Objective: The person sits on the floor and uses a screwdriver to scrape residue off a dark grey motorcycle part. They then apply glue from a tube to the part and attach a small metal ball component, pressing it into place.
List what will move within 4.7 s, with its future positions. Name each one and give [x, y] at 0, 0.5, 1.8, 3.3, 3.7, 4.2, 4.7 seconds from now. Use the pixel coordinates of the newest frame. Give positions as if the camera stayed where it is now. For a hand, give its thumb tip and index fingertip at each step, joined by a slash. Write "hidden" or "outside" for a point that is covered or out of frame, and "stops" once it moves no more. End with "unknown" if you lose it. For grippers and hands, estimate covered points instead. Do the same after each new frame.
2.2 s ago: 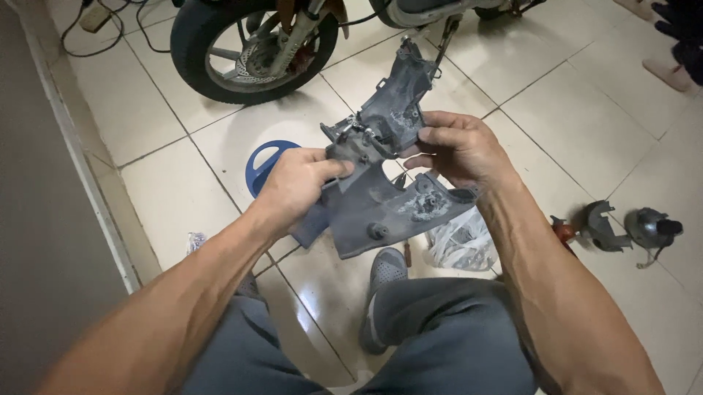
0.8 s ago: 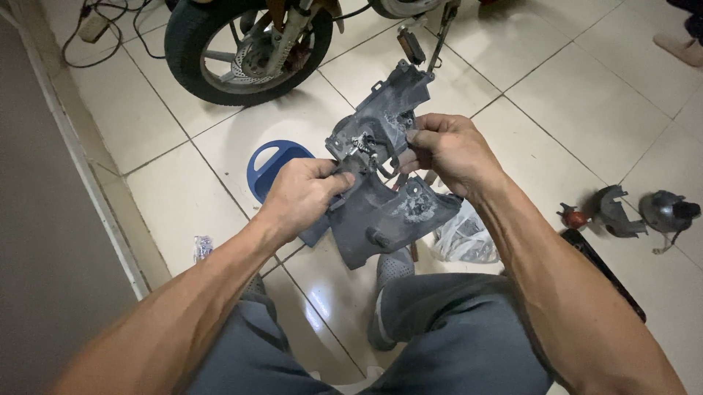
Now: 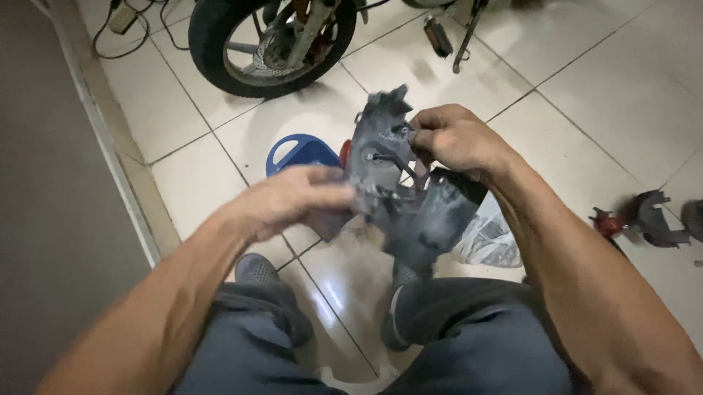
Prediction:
dark grey plastic motorcycle cover: [404, 192] [384, 204] [333, 182] [347, 176] [365, 187] [373, 190] [372, 189]
small screwdriver with reddish-brown handle: [431, 243] [431, 243] [431, 243] [434, 238] [445, 243] [488, 250] [484, 251]
left hand: [359, 183]/[346, 177] [347, 169]/[340, 167] [278, 167]/[288, 171] [311, 173]/[315, 173] [328, 180]/[331, 177] [335, 182]/[339, 179] [335, 184]/[339, 179]
right hand: [415, 137]/[409, 148] [357, 156]/[348, 157] [396, 100]/[396, 90] [433, 244]/[443, 249] [443, 244]/[444, 247] [490, 247]/[482, 252] [485, 247]/[477, 251]

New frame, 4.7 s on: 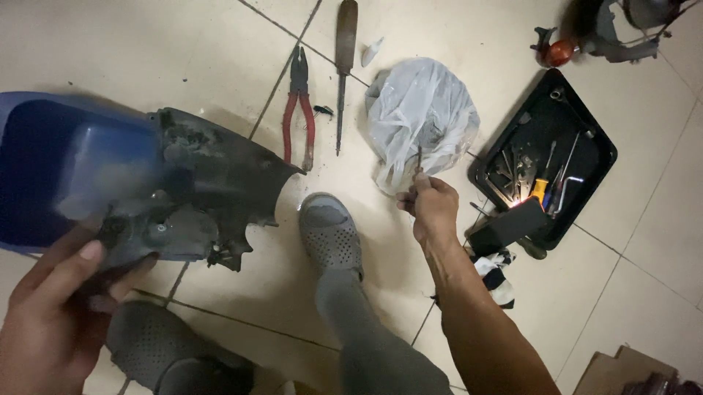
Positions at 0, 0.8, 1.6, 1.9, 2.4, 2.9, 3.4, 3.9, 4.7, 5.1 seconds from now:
dark grey plastic motorcycle cover: [203, 192] [204, 195] [99, 238] [78, 251] [62, 258] [38, 269] [32, 257] [18, 258] [23, 257] outside
small screwdriver with reddish-brown handle: [418, 172] [420, 189] [97, 293] [87, 300] [90, 296] [79, 306] [67, 328] [58, 323] [68, 314] [64, 318]
left hand: [101, 249]/[114, 213] [108, 244]/[121, 218] outside outside outside outside outside outside outside outside
right hand: [422, 174]/[412, 182] [413, 211]/[406, 208] [64, 371]/[93, 334] [48, 375]/[91, 331] [61, 349]/[112, 329] [41, 374]/[94, 352] outside/[74, 385] [14, 392]/[53, 381] [32, 379]/[67, 361] [24, 379]/[59, 365]

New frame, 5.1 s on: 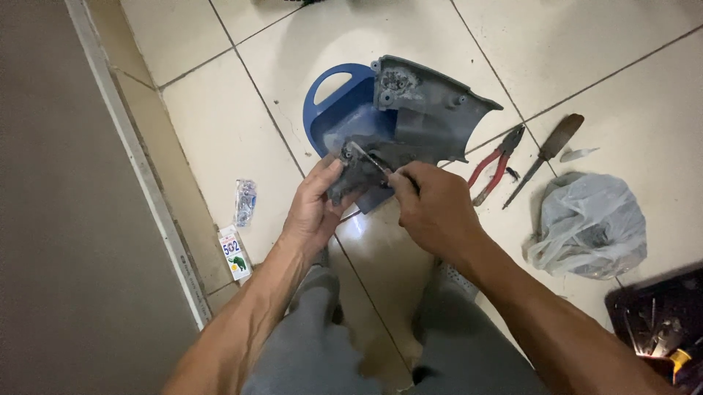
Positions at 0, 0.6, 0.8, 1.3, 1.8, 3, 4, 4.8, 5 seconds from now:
dark grey plastic motorcycle cover: [411, 134] [411, 133] [411, 136] [413, 137] [413, 137] [405, 133] [392, 131] [400, 136] [397, 136]
small screwdriver with reddish-brown handle: [387, 172] [382, 171] [383, 168] [389, 170] [392, 168] [389, 165] [595, 273] [590, 269] [604, 271]
left hand: [343, 156]/[347, 154] [345, 154]/[345, 159] [346, 157]/[346, 158] [344, 161]/[348, 153] [341, 162]/[347, 150] [335, 160]/[340, 154] [325, 153]/[336, 140] [335, 158]/[344, 141] [332, 161]/[336, 149]
right hand: [395, 177]/[390, 187] [393, 179]/[388, 184] [395, 173]/[391, 174] [397, 176]/[393, 177] [404, 172]/[398, 178] [407, 175]/[404, 165] [601, 276]/[589, 275] [594, 278]/[586, 270] [609, 282]/[600, 274]

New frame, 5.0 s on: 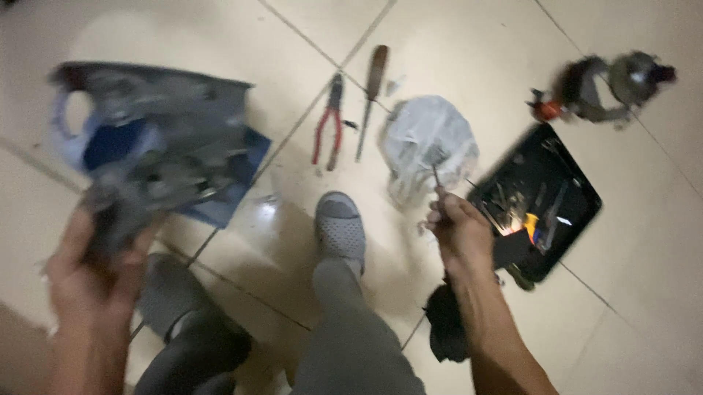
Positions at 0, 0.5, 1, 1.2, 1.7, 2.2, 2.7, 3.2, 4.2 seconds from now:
dark grey plastic motorcycle cover: [176, 145] [203, 148] [182, 144] [174, 143] [160, 141] [160, 142] [159, 146] [155, 147] [173, 145]
small screwdriver with reddish-brown handle: [439, 191] [282, 202] [189, 199] [178, 198] [150, 206] [169, 202] [170, 201] [170, 202] [161, 207]
left hand: [90, 213]/[98, 193] [113, 206]/[130, 186] [103, 195]/[119, 178] [97, 196]/[118, 173] [86, 197]/[119, 171] [92, 201]/[116, 178] [87, 206]/[112, 180] [85, 205]/[111, 181] [101, 208]/[118, 183]
right hand: [445, 199]/[438, 194] [310, 214]/[302, 219] [201, 208]/[202, 204] [193, 208]/[199, 205] [161, 225]/[166, 204] [186, 208]/[192, 200] [189, 205]/[192, 203] [192, 208]/[192, 205] [184, 211]/[184, 202]

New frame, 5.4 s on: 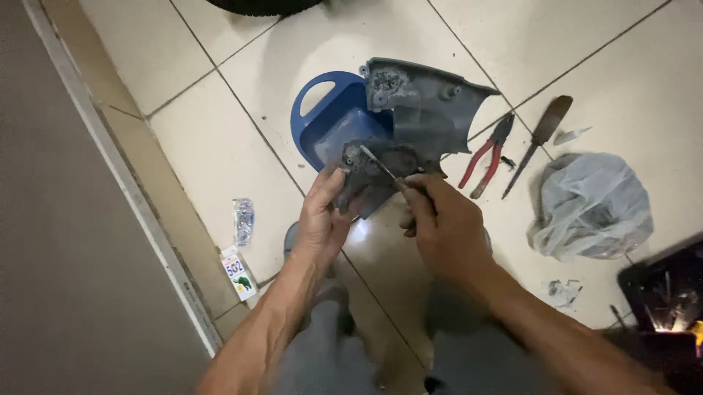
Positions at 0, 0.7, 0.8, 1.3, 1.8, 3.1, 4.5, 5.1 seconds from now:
dark grey plastic motorcycle cover: [409, 132] [404, 125] [403, 124] [401, 124] [397, 124] [400, 129] [395, 121] [392, 117]
small screwdriver with reddish-brown handle: [397, 180] [380, 187] [384, 184] [380, 187] [376, 190] [388, 177] [379, 186] [376, 189]
left hand: [344, 166]/[346, 157] [334, 160]/[338, 151] [333, 159]/[337, 150] [331, 161]/[335, 150] [329, 161]/[333, 150] [335, 167]/[337, 151] [327, 163]/[332, 148] [326, 163]/[331, 150]
right hand: [413, 190]/[407, 183] [388, 201]/[386, 191] [390, 199]/[388, 191] [391, 195]/[382, 196] [390, 198]/[381, 197] [398, 182]/[392, 179] [389, 197]/[382, 190] [381, 199]/[375, 191]

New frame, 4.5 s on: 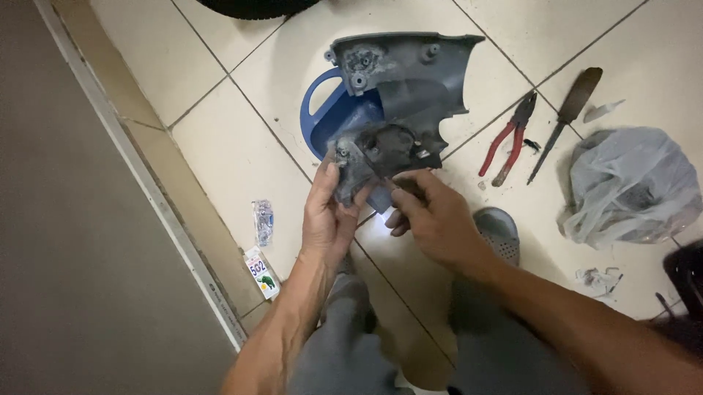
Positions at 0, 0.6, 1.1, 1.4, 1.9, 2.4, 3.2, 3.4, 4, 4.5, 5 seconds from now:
dark grey plastic motorcycle cover: [400, 112] [396, 108] [398, 107] [400, 109] [402, 113] [398, 117] [364, 105] [375, 104] [390, 103] [381, 110] [370, 115]
small screwdriver with reddish-brown handle: [384, 181] [382, 184] [382, 183] [382, 181] [385, 182] [383, 184] [464, 179] [447, 172] [439, 174] stops
left hand: [333, 160]/[338, 144] [332, 160]/[337, 147] [332, 160]/[338, 147] [334, 161]/[339, 146] [334, 167]/[337, 147] [339, 161]/[339, 146] [310, 167]/[316, 151] [315, 156]/[323, 140] [336, 140]/[342, 128] [328, 140]/[337, 130] [319, 148]/[329, 136]
right hand: [398, 191]/[390, 184] [390, 193]/[385, 186] [390, 193]/[388, 185] [391, 192]/[388, 184] [396, 191]/[391, 182] [402, 191]/[394, 181] [471, 192]/[466, 180] [452, 179]/[448, 173] [608, 118]/[629, 122] [594, 110]/[610, 118] [605, 112]/[605, 119]

